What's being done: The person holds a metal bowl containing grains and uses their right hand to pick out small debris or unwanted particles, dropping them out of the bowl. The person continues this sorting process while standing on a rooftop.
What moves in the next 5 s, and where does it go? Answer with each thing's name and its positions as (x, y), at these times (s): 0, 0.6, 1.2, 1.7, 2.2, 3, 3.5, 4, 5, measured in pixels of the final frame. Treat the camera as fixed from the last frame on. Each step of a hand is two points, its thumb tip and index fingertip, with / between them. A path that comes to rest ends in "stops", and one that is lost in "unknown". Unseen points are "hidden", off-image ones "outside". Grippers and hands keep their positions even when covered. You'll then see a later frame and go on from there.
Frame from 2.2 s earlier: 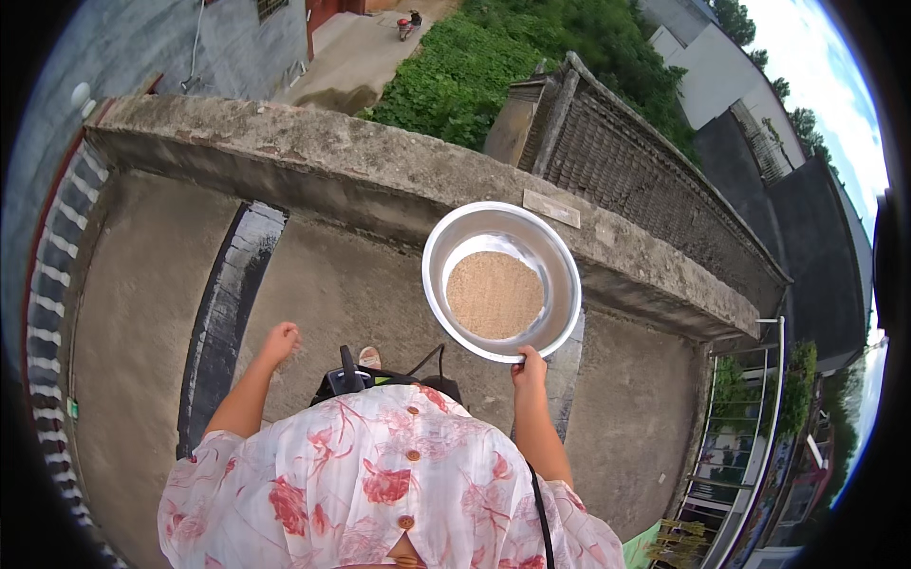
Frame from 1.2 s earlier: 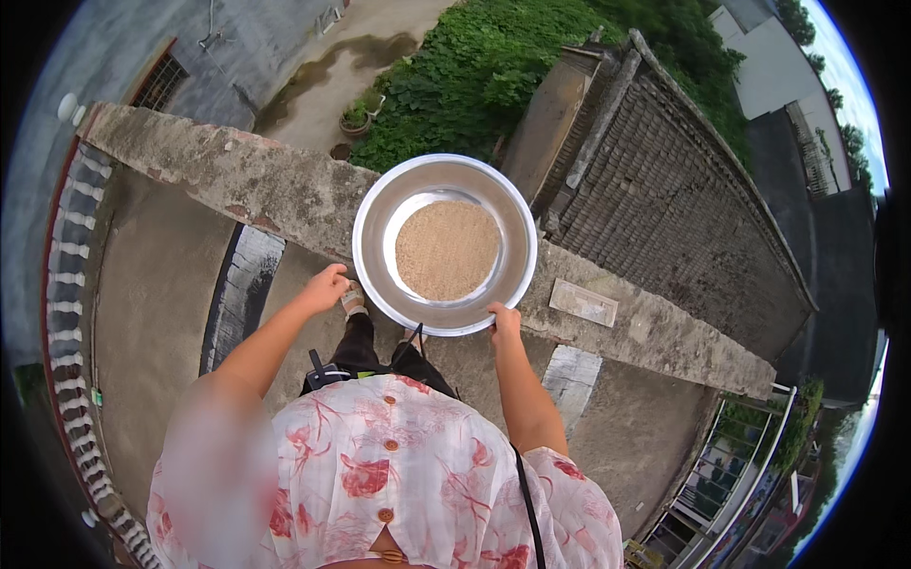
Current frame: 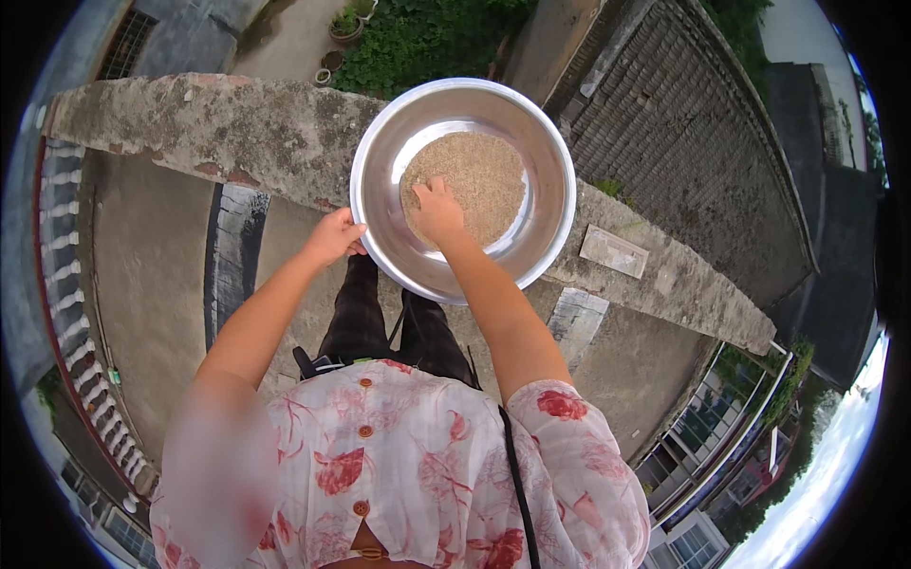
left hand: (364, 226)/(363, 225) (365, 226)/(366, 225) (366, 225)/(367, 224) (363, 233)/(364, 232) (367, 241)/(367, 242) stops
right hand: (417, 210)/(417, 190) (465, 159)/(477, 138) (507, 214)/(505, 202) (433, 221)/(425, 209) (473, 206)/(486, 191) (455, 193)/(453, 193) (454, 210)/(454, 207) (549, 142)/(536, 132) (482, 162)/(489, 151)

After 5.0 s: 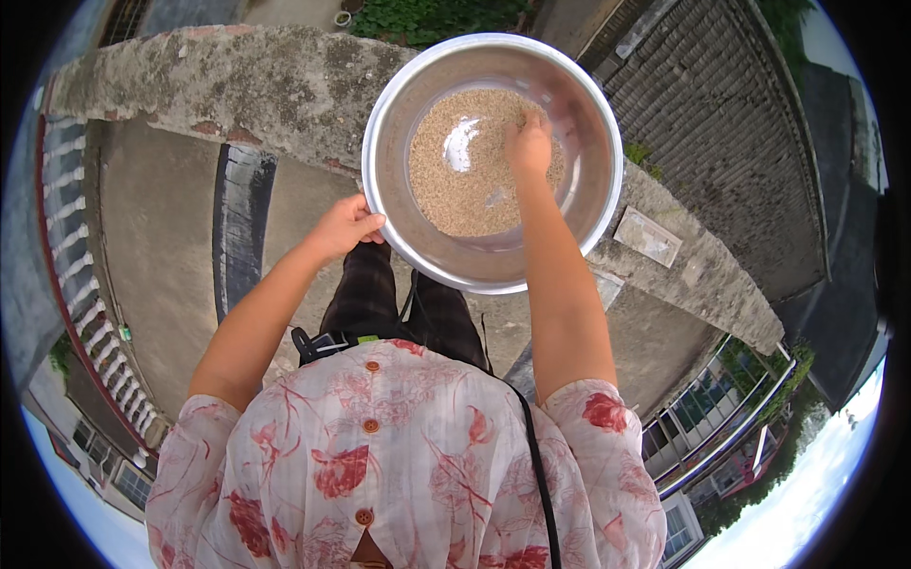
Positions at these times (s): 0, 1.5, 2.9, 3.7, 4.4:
left hand: (383, 217)/(385, 212) (389, 233)/(389, 230) stops
right hand: (514, 124)/(523, 113) (481, 230)/(491, 212) (582, 172)/(595, 159) (468, 203)/(473, 206) (539, 151)/(536, 151)

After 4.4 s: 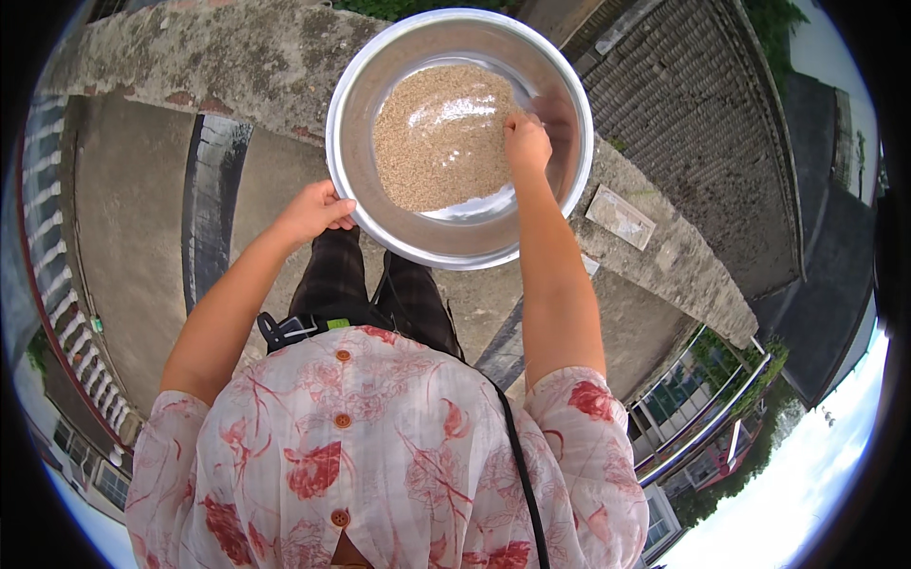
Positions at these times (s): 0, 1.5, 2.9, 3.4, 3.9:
right hand: (512, 126)/(510, 127) (526, 149)/(531, 140) (510, 145)/(497, 142) (519, 146)/(506, 142) (595, 144)/(592, 146)

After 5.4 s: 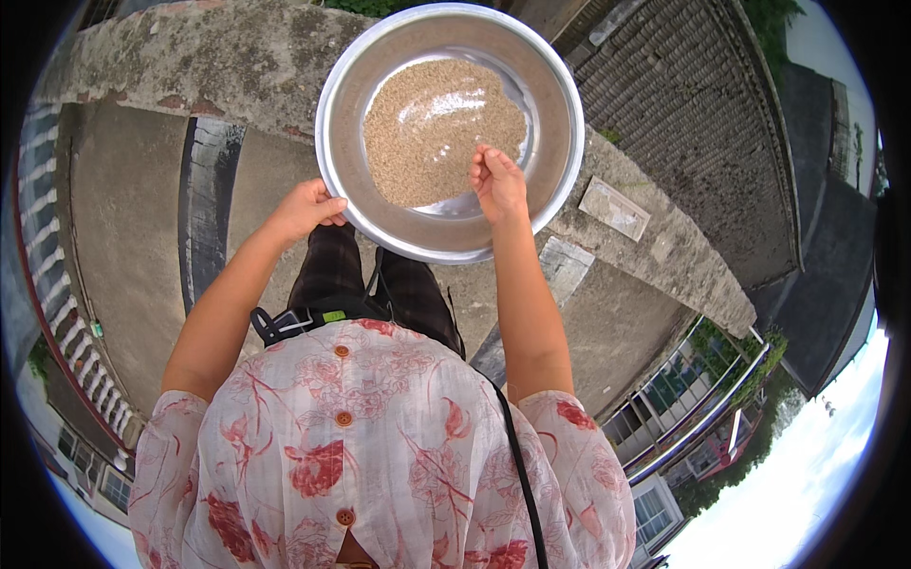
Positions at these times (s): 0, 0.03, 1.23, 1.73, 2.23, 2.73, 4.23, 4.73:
right hand: (489, 149)/(480, 149) (488, 149)/(480, 150) (465, 135)/(468, 131) (472, 141)/(471, 138) (465, 130)/(463, 134) (485, 139)/(478, 139) (473, 137)/(466, 141) (475, 145)/(469, 145)

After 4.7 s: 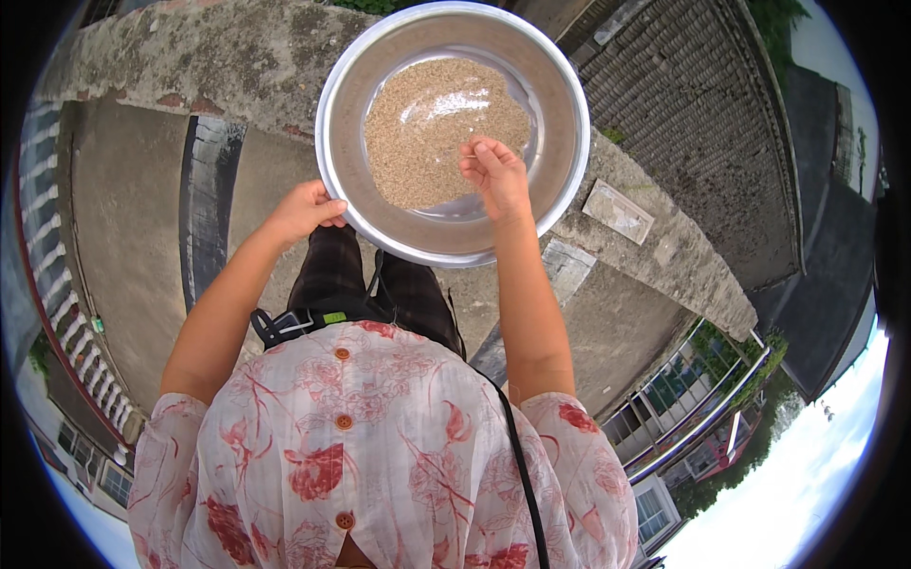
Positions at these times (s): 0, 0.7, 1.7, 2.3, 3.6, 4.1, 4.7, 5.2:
right hand: (478, 146)/(473, 146) (475, 136)/(471, 127) (480, 130)/(481, 128) (473, 129)/(474, 129) (484, 139)/(481, 134) (481, 148)/(493, 132) (590, 161)/(594, 153) (441, 161)/(438, 158)

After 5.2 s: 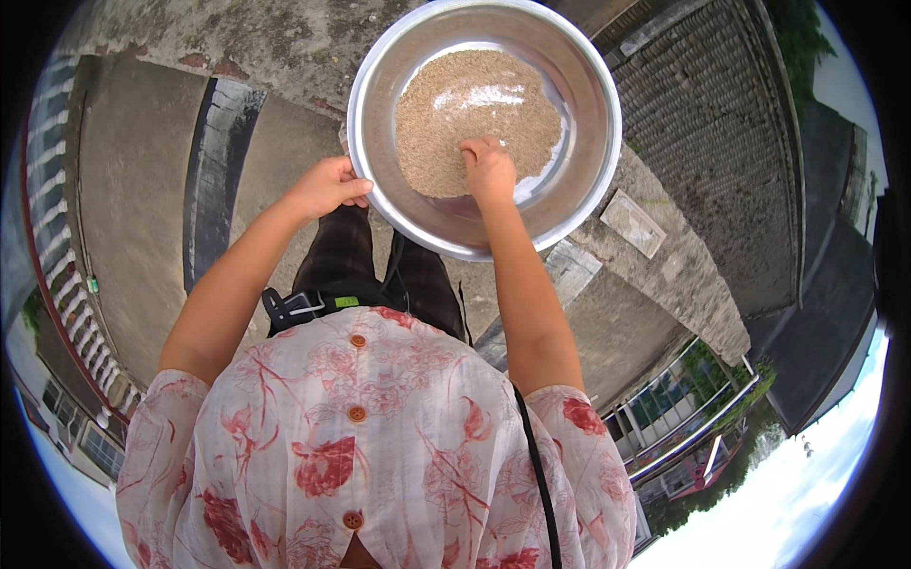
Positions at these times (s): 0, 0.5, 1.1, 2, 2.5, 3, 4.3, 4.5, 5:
right hand: (467, 152)/(464, 148) (471, 157)/(469, 156) (481, 153)/(472, 154) (654, 172)/(650, 162) (456, 150)/(460, 145) (454, 146)/(458, 146) (478, 150)/(471, 142) (486, 150)/(484, 139) (668, 205)/(665, 200)

